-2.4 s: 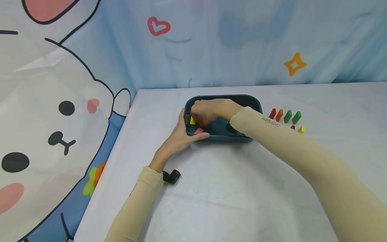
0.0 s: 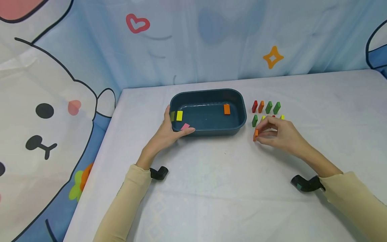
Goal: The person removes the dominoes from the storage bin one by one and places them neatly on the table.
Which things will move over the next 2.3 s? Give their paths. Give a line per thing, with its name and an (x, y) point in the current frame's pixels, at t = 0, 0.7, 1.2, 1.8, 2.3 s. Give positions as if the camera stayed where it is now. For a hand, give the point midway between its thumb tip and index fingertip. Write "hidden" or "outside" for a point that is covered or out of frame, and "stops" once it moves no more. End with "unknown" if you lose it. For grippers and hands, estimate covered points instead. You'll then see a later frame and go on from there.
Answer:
right hand: (266, 135) (266, 135) (271, 136) (262, 136) (234, 99)

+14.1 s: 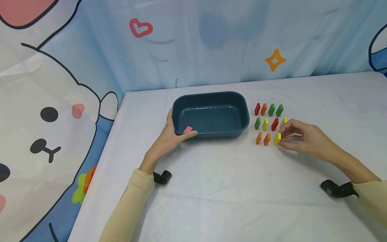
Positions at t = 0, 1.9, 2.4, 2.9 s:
pink domino: (187, 130) hidden hidden (201, 115)
right hand: (288, 140) (194, 133) (197, 134) (212, 117)

